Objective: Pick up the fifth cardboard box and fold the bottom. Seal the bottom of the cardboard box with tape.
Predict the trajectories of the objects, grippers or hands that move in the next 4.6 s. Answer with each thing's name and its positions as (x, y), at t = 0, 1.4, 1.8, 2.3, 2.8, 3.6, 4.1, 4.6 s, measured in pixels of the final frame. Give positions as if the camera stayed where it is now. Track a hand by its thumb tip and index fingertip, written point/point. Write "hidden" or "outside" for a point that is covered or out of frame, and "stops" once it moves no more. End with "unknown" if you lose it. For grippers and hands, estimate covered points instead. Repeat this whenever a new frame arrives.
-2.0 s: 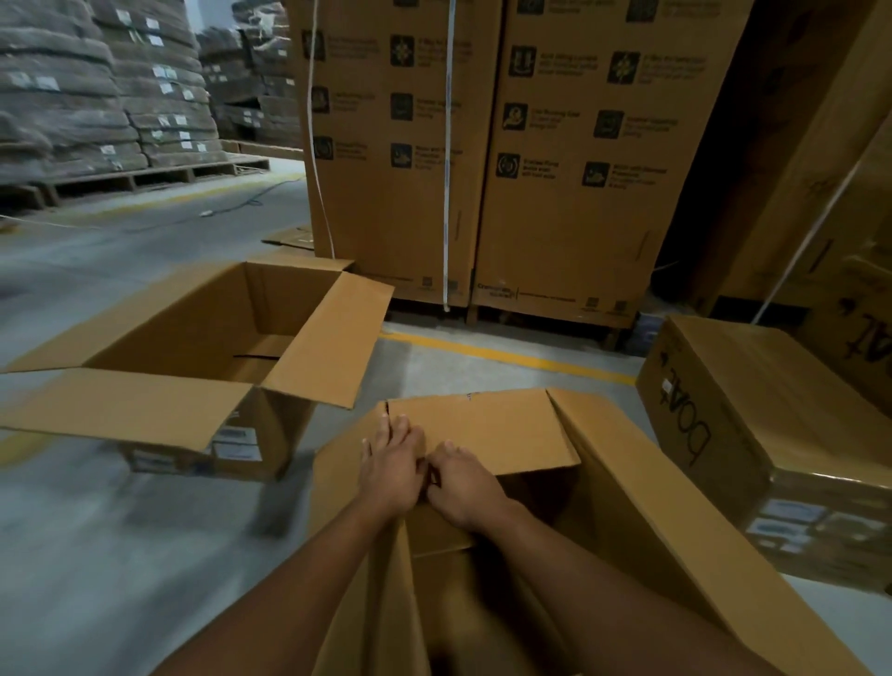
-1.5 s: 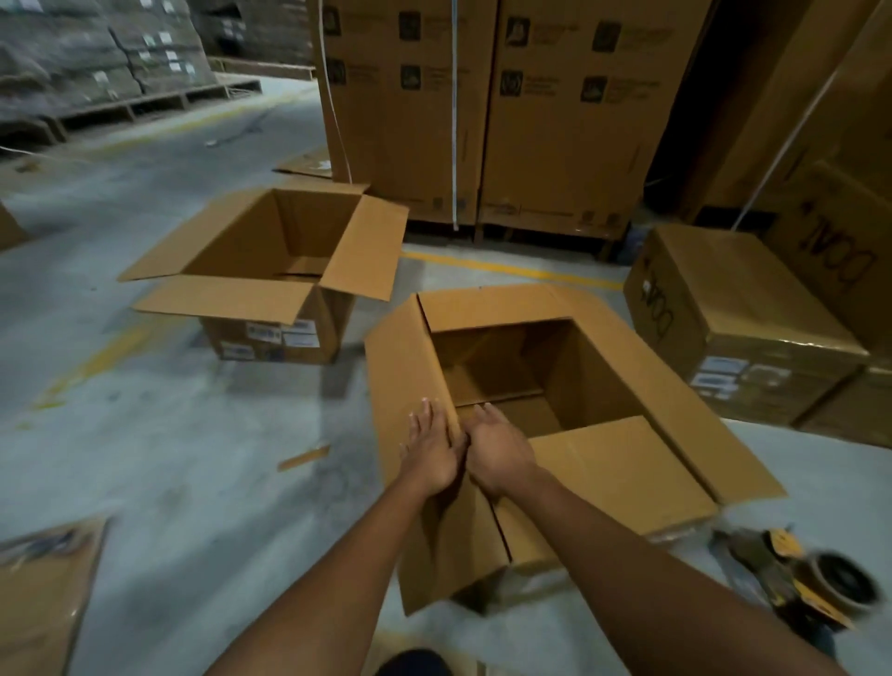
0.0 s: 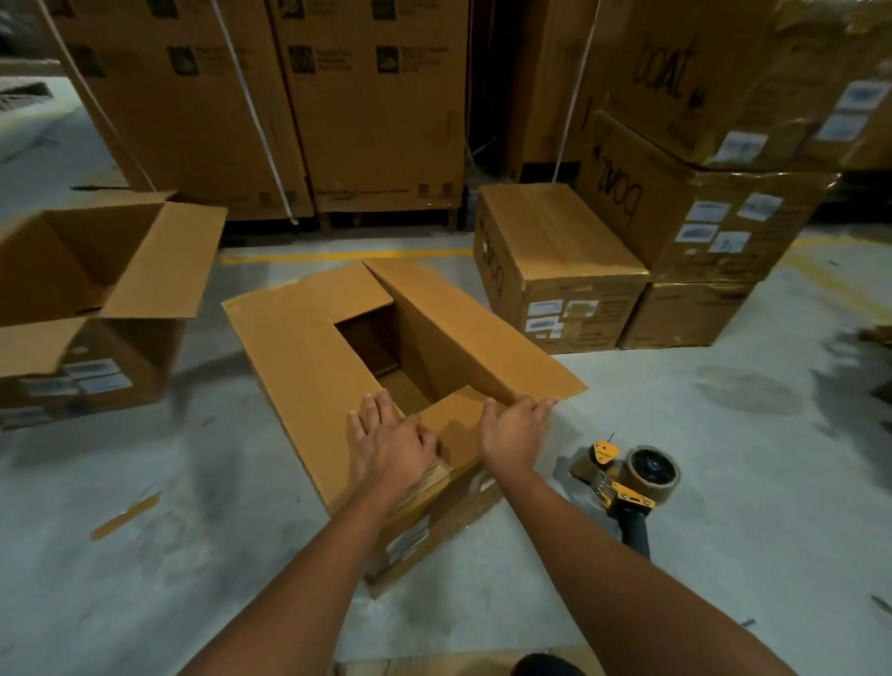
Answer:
brown cardboard box: (397, 404) (400, 405) (396, 410) (361, 405) (343, 420) (389, 427) (412, 429) (425, 443)
orange and black tape dispenser: (630, 488) (630, 488) (630, 488) (630, 488) (621, 489) (526, 354) (397, 337) (402, 350)
left hand: (427, 428)/(418, 422) (392, 470)/(380, 433) (404, 458)/(401, 425) (546, 444)/(535, 415) (554, 448)/(535, 431) (428, 372)/(429, 368) (316, 305)/(302, 305) (283, 335)/(252, 328)
right hand: (491, 401)/(523, 398) (404, 482)/(421, 456) (407, 470)/(414, 433) (559, 478)/(563, 453) (602, 526)/(635, 525) (483, 402)/(496, 395) (367, 382)/(374, 381) (382, 402)/(391, 397)

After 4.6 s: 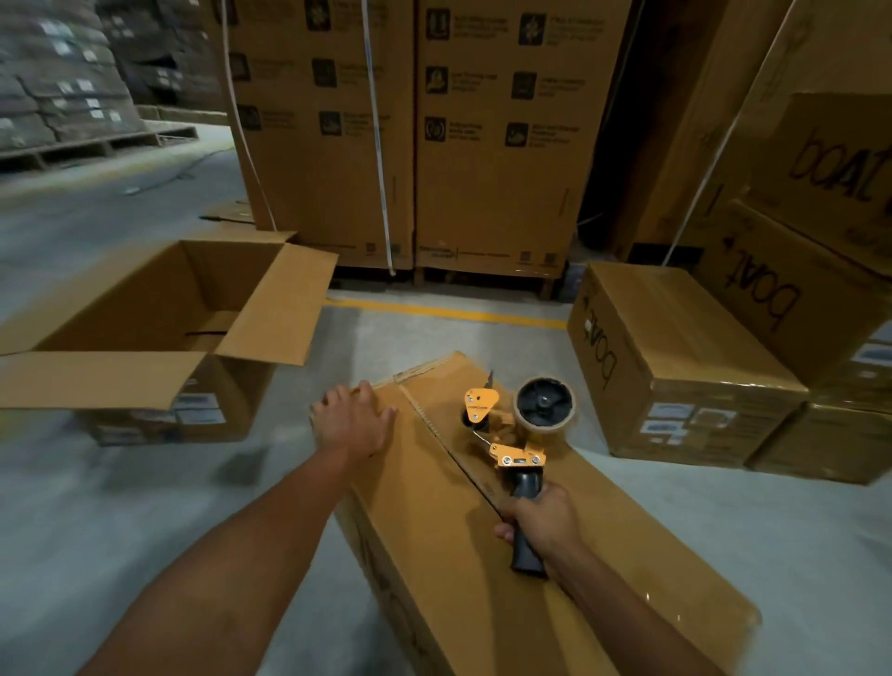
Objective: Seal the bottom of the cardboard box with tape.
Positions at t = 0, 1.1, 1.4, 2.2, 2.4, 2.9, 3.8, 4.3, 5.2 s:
brown cardboard box: (509, 544) (503, 565) (503, 565) (503, 565) (503, 565) (503, 565) (484, 566) (495, 570) (511, 573)
orange and black tape dispenser: (519, 443) (423, 500) (430, 482) (376, 423) (377, 417) (368, 421) (358, 433) (370, 450) (438, 485)
left hand: (393, 407)/(360, 391) (294, 528)/(332, 522) (327, 563)/(342, 553) (293, 432)/(300, 437) (303, 432)/(304, 434) (302, 447)/(302, 448) (302, 473)/(317, 452) (307, 485)/(326, 463) (372, 511)/(377, 469)
right hand: (503, 513)/(513, 508) (467, 593)/(485, 579) (481, 580)/(488, 558) (402, 482)/(406, 472) (401, 469)/(401, 462) (391, 472)/(399, 468) (384, 482)/(390, 471) (388, 493)/(403, 508) (457, 537)/(462, 549)

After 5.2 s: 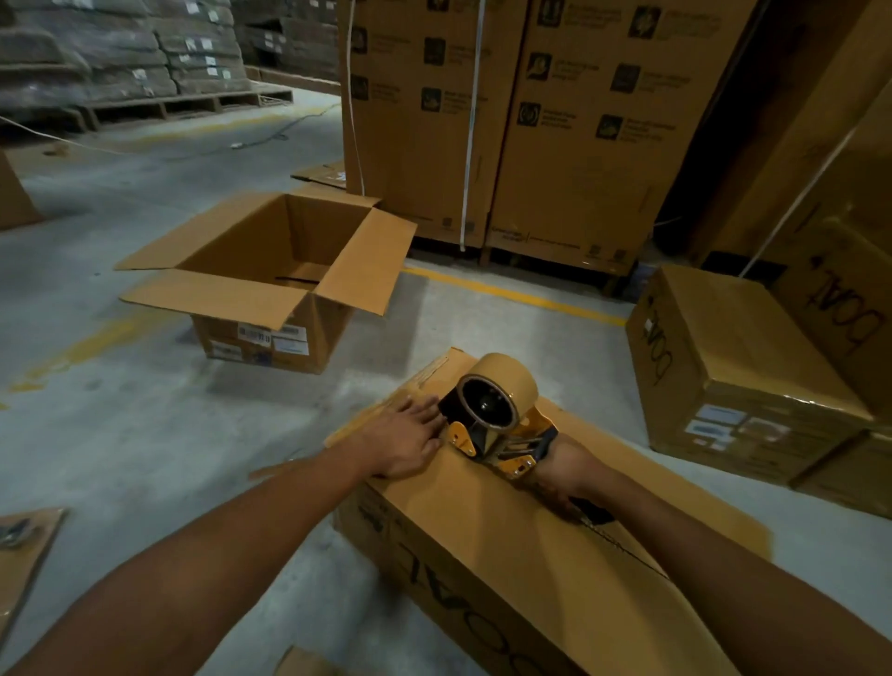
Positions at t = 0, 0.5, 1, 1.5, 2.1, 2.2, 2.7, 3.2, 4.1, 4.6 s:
brown cardboard box: (537, 530) (526, 544) (513, 541) (499, 529) (496, 516) (494, 515) (482, 503) (473, 496) (459, 487) (462, 483)
orange and black tape dispenser: (499, 422) (518, 440) (550, 459) (592, 487) (646, 519) (661, 530) (670, 538) (732, 576) (787, 610) (872, 666)
left hand: (438, 436)/(444, 406) (447, 440)/(452, 415) (486, 473)/(490, 445) (525, 499)/(514, 458) (542, 514)/(535, 470) (545, 520)/(539, 472) (600, 562)/(586, 514) (666, 615)/(645, 565) (737, 654)/(708, 595) outside/(706, 569)
right hand: (509, 466)/(513, 474) (523, 478)/(531, 485) (557, 499)/(562, 507) (609, 541)/(616, 545) (674, 580)/(681, 582) (681, 585)/(690, 588) (707, 598)/(710, 598) (783, 655)/(793, 652) outside outside

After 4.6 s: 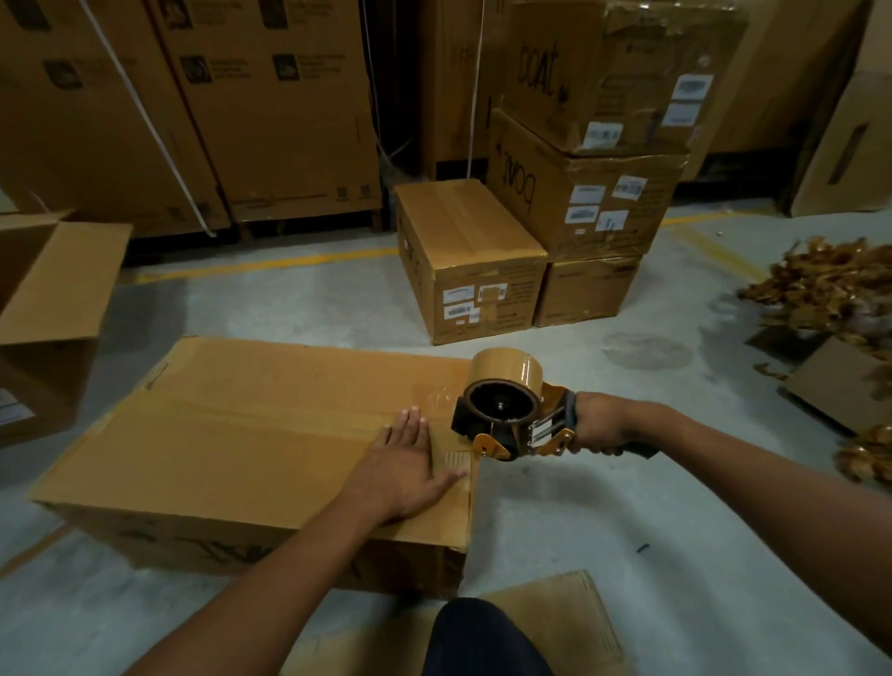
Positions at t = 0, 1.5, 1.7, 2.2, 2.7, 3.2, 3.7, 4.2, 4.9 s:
brown cardboard box: (272, 453) (293, 443) (308, 436) (322, 471) (286, 486) (328, 480) (324, 474) (304, 478) (320, 471)
orange and black tape dispenser: (517, 414) (530, 440) (534, 446) (547, 466) (538, 459) stops
left hand: (461, 464)/(423, 411) (492, 451)/(493, 445) (500, 436)/(494, 445) (521, 414)/(514, 389) (420, 441)/(408, 399) (216, 443)/(224, 403) (180, 437)/(156, 405) (329, 413)/(309, 375) (233, 422)/(214, 386)
right hand: (571, 447)/(570, 442) (540, 483)/(545, 484) (520, 489)/(524, 491) (536, 483)/(545, 489) (436, 427)/(470, 390) (242, 444)/(277, 405) (229, 449)/(249, 402) (359, 410)/(385, 367) (250, 422)/(279, 382)

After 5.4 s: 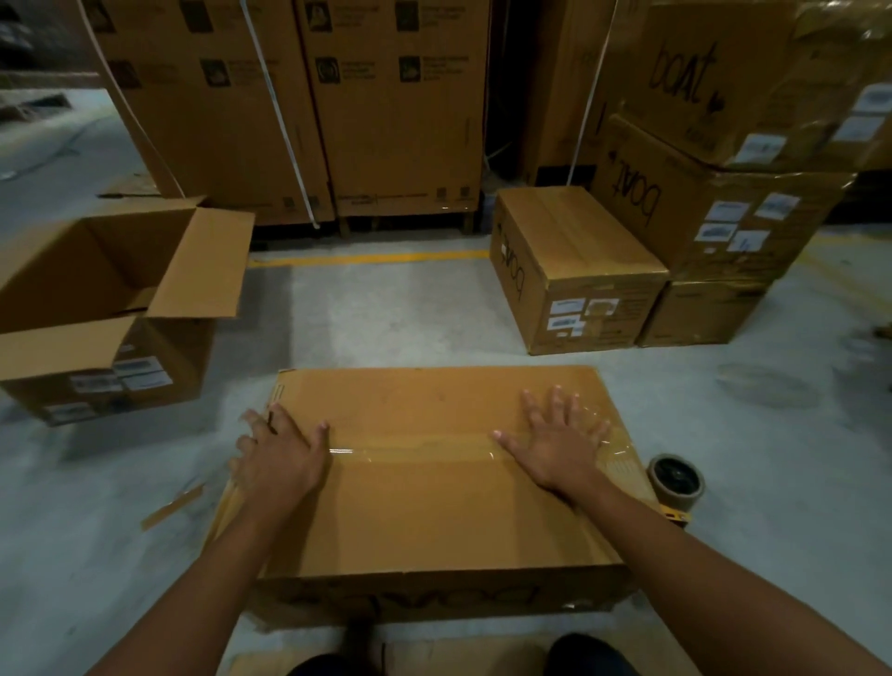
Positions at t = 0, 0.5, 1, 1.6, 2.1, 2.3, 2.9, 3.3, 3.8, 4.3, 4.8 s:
brown cardboard box: (435, 488) (457, 480) (421, 383) (425, 398) (408, 377) (425, 360) (445, 366) (445, 369) (441, 386) stops
orange and black tape dispenser: (673, 498) (673, 498) (673, 498) (673, 498) (673, 498) (673, 498) (663, 499) (665, 460) (539, 350) (455, 341) (419, 350)
left hand: (322, 419)/(272, 408) (320, 417)/(268, 403) (307, 403)/(270, 387) (412, 435)/(407, 428) (433, 422)/(416, 393) (466, 400)/(451, 374) (510, 405)/(481, 390) (512, 405)/(488, 390) (447, 326)/(448, 323) (391, 357)/(397, 352) (355, 371)/(366, 367)
right hand: (498, 429)/(527, 388) (350, 465)/(383, 426) (370, 375)/(389, 357) (423, 414)/(465, 386) (438, 401)/(445, 380) (491, 393)/(491, 374) (658, 533)/(680, 540) (628, 489)/(632, 488) (536, 426)/(546, 415) (470, 398)/(481, 384) (449, 396)/(446, 391)

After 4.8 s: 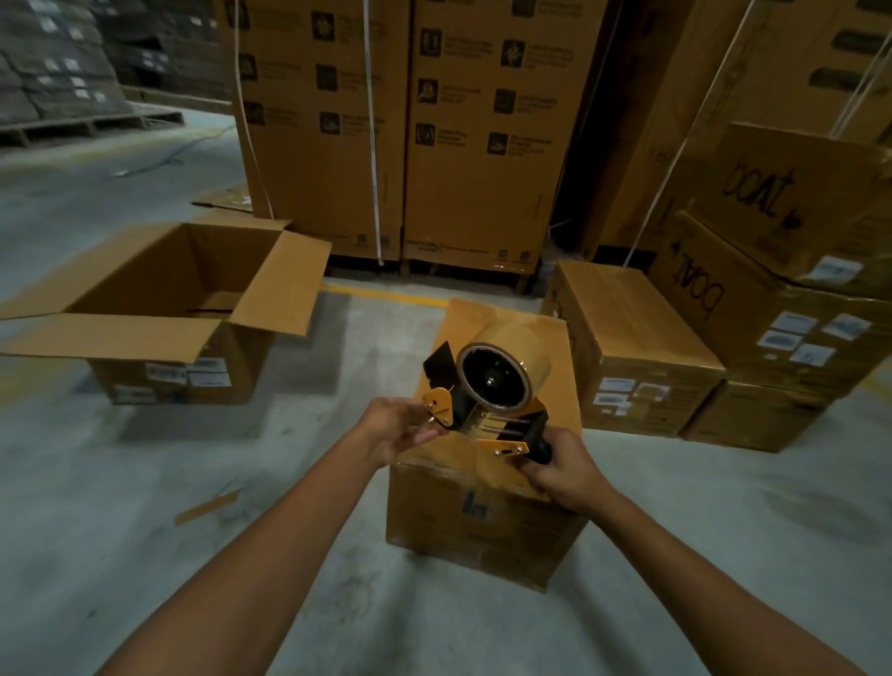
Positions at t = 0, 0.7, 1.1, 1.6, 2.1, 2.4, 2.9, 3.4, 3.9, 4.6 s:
brown cardboard box: (488, 446) (488, 446) (488, 446) (490, 435) (491, 435) (492, 433) (493, 433) (492, 432) (493, 433) (499, 432)
orange and black tape dispenser: (492, 407) (466, 436) (460, 442) (460, 442) (456, 444) (516, 454) (512, 454) (564, 464) (622, 487) (642, 497)
left hand: (420, 413)/(430, 411) (379, 447)/(379, 455) (385, 457)/(386, 460) (377, 442)/(387, 428) (394, 453)/(401, 445) (395, 450)/(392, 437) (451, 495)/(452, 464) (523, 528)/(523, 493) (567, 544)/(571, 495) (575, 539)/(574, 486)
right hand: (509, 457)/(508, 451) (507, 476)/(518, 478) (508, 481)/(516, 483) (508, 479)/(505, 476) (497, 481)/(498, 477) (541, 491)/(541, 485) (559, 490)/(564, 486) (628, 499)/(629, 496) (688, 525)/(687, 520) (697, 543)/(700, 538)

